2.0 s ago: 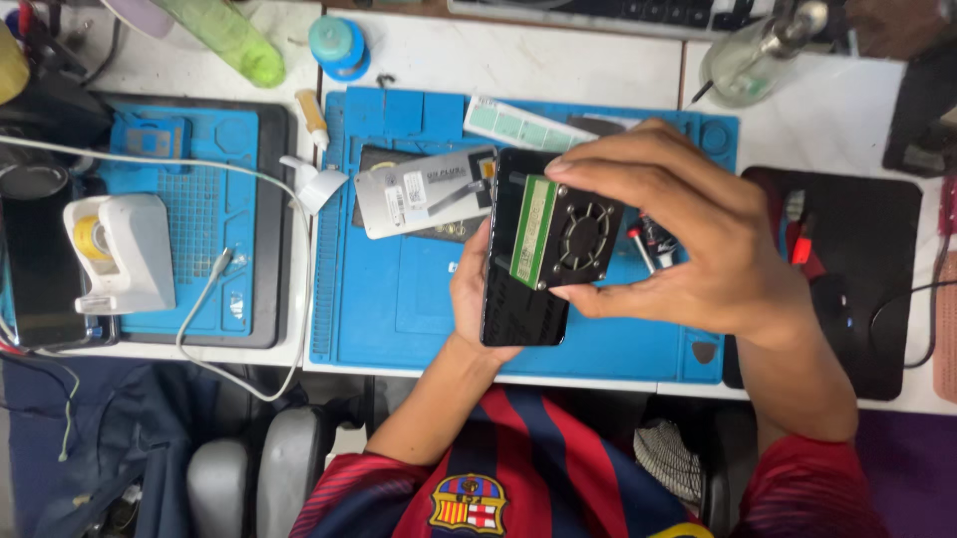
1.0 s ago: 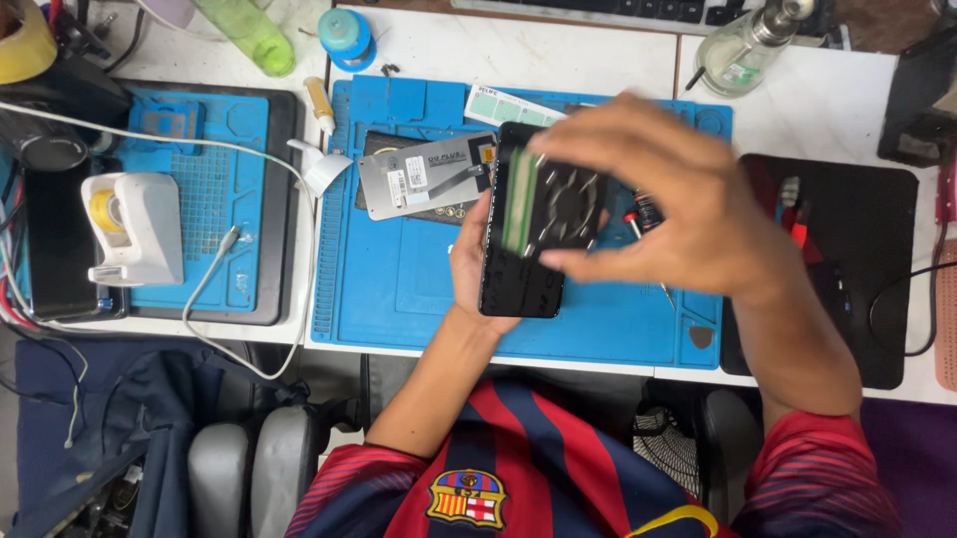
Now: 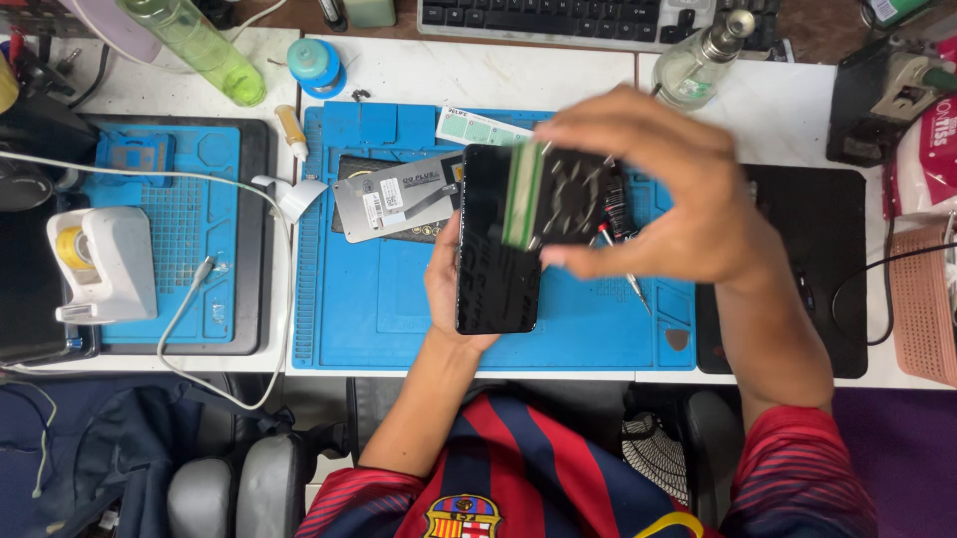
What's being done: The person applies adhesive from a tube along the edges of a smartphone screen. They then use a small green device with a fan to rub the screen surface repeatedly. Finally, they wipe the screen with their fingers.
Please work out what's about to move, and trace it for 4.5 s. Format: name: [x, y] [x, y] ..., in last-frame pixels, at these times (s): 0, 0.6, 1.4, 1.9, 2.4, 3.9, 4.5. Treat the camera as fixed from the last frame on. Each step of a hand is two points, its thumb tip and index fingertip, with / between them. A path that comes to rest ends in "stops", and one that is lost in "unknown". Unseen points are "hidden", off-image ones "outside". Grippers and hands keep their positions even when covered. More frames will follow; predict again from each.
black smartphone: [501, 239] [501, 231] [500, 229] [501, 239] [513, 253] [515, 264] [516, 264]
small green and black device with fan: [556, 196] [543, 190] [545, 183] [534, 224] [536, 275] [621, 217] [616, 236]
left hand: [456, 212]/[505, 188] [452, 201]/[506, 182] [452, 203]/[506, 179] [455, 214]/[505, 198] [466, 224]/[518, 211] [470, 238]/[527, 200] [472, 242]/[530, 218]
right hand: [553, 255]/[552, 142] [549, 248]/[528, 130] [552, 247]/[537, 122] [548, 276]/[537, 163] [546, 321]/[530, 210] [613, 282]/[646, 186] [589, 297]/[628, 175]

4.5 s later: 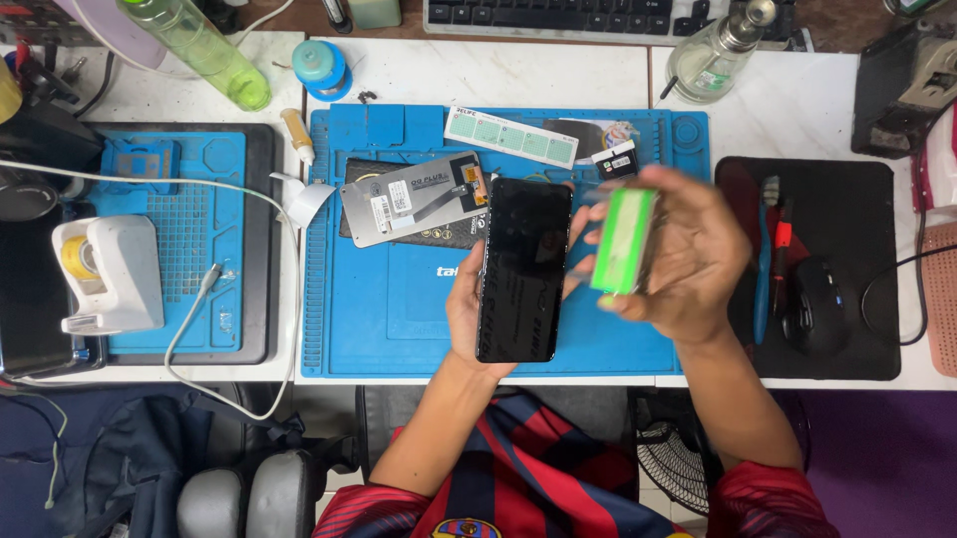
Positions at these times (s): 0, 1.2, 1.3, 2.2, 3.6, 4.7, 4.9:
black smartphone: [525, 271] [525, 270] [526, 271] [525, 269] [521, 302] [531, 275] [537, 280]
small green and black device with fan: [628, 242] [578, 286] [566, 325] [628, 228] [607, 318] [607, 281] [597, 295]
left hand: [481, 249]/[539, 224] [480, 248]/[532, 239] [480, 245]/[533, 236] [483, 242]/[542, 207] [473, 267]/[539, 260] [482, 244]/[544, 233] [493, 255]/[555, 249]
right hand: [601, 305]/[639, 180] [573, 338]/[576, 232] [573, 367]/[560, 267] [608, 287]/[639, 175] [584, 369]/[621, 249] [586, 328]/[618, 223] [576, 342]/[609, 234]

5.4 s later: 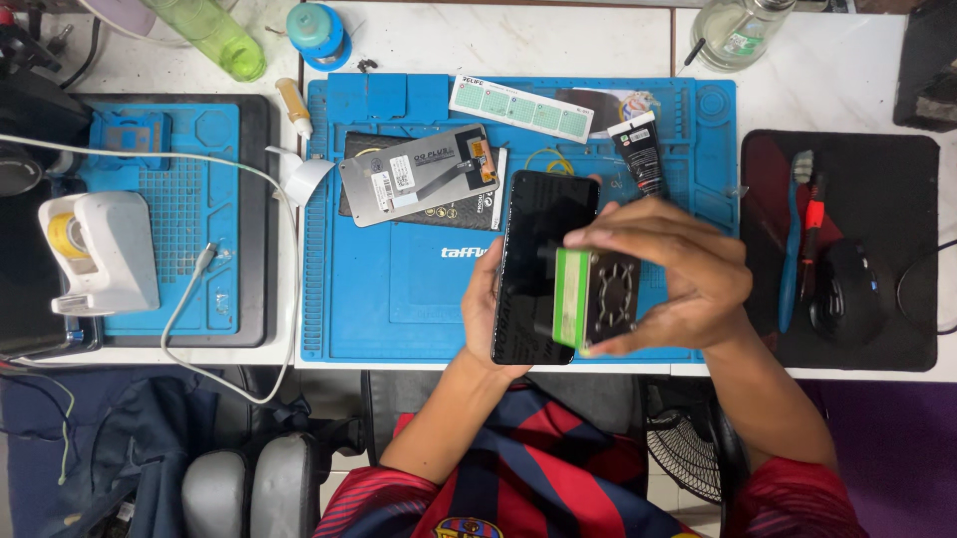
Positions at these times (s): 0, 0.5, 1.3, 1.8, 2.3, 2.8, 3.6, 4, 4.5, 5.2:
small green and black device with fan: [597, 297] [585, 291] [643, 217] [644, 216] [654, 212] [611, 273] [656, 215] [654, 231] [630, 277] [643, 221]
left hand: [497, 242]/[554, 231] [496, 241]/[553, 232] [497, 248]/[559, 232] [493, 249]/[557, 231] [492, 247]/[561, 218] [489, 237]/[563, 219] [490, 247]/[550, 210] [488, 252]/[556, 206] [490, 235]/[564, 221] [486, 250]/[554, 227]
right hand: [581, 344]/[603, 234] [571, 334]/[595, 231] [610, 271]/[658, 165] [619, 267]/[662, 170] [623, 271]/[670, 161] [598, 322]/[622, 218] [631, 269]/[674, 169] [629, 286]/[670, 181] [629, 329]/[628, 221] [628, 282]/[647, 177]

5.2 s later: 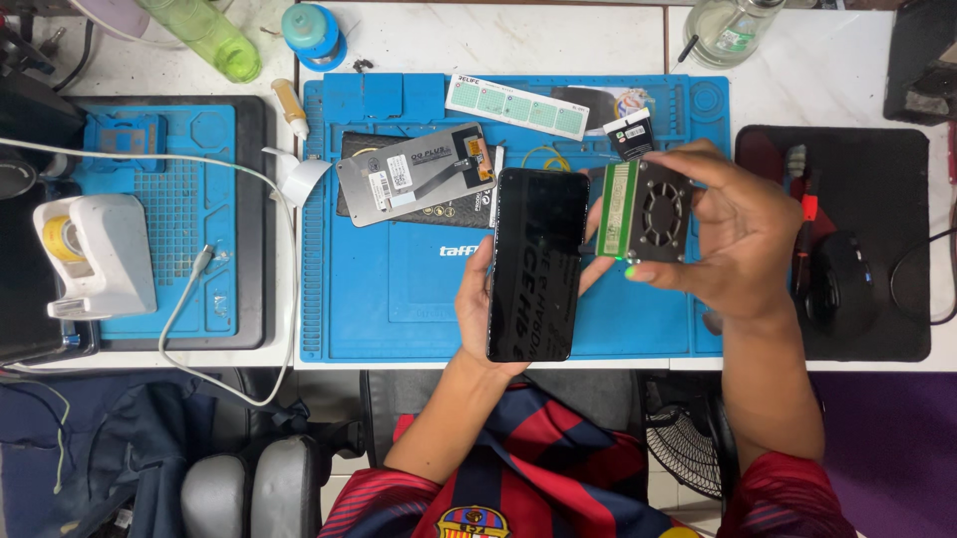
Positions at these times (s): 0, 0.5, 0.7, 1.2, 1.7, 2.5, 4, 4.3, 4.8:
small green and black device with fan: [644, 212] [663, 224] [639, 281] [656, 250] [657, 219] [606, 320] [610, 286] [610, 265] [602, 284]
left hand: [486, 244]/[554, 222] [492, 233]/[566, 181] [491, 226]/[568, 178] [494, 231]/[568, 182] [490, 233]/[561, 183] [488, 239]/[556, 220] [487, 241]/[552, 231] stops
right hand: [629, 273]/[647, 169] [652, 289]/[665, 169] [651, 341]/[632, 233] [651, 312]/[647, 198] [653, 287]/[659, 176] [626, 373]/[602, 259] [618, 349]/[605, 229] [611, 326]/[612, 212] [603, 344]/[598, 230]

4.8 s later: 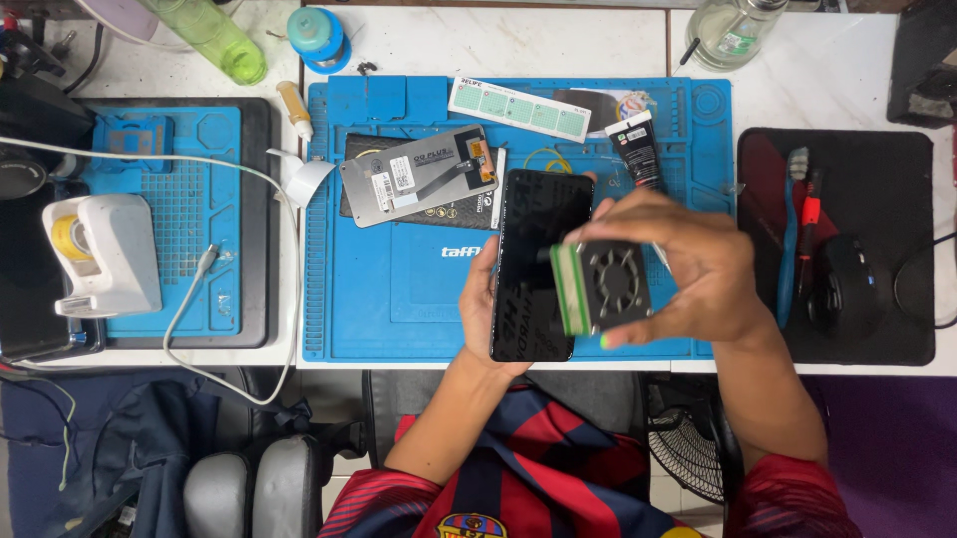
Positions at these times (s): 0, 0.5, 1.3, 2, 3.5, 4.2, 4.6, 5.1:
small green and black device with fan: [601, 285] [604, 280] [599, 299] [610, 266] [594, 295] [592, 297] [591, 297] [596, 280]
right hand: [603, 345]/[597, 232] [607, 336]/[604, 223] [605, 355]/[600, 246] [601, 327]/[610, 216] [598, 350]/[591, 241] [600, 355]/[589, 246] [598, 355]/[585, 245] [593, 338]/[592, 229]

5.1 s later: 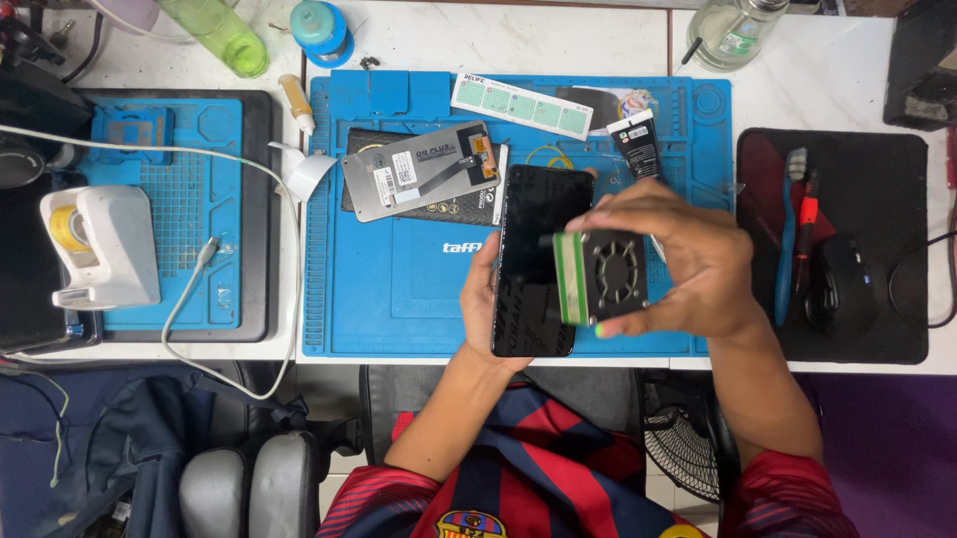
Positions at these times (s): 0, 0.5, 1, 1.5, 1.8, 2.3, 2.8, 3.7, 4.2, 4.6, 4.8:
small green and black device with fan: [600, 276] [609, 267] [607, 283] [611, 263] [601, 281] [602, 273] [604, 288] [615, 268] [614, 252] [627, 237] [605, 284]
left hand: [492, 234]/[557, 226] [493, 235]/[555, 225] [493, 235]/[556, 224] [493, 234]/[555, 224] [494, 241]/[556, 225] [492, 233]/[554, 223] [493, 239]/[557, 223] [492, 234]/[553, 223] [502, 238]/[560, 237] [519, 241]/[575, 241] [512, 244]/[563, 243]
right hand: [596, 334]/[596, 225] [606, 330]/[608, 215] [604, 339]/[610, 226] [599, 326]/[613, 210] [595, 337]/[603, 225] [594, 333]/[603, 221] [601, 347]/[604, 230] [603, 327]/[618, 213] [595, 314]/[622, 199] [602, 296]/[640, 182] [597, 335]/[612, 224]

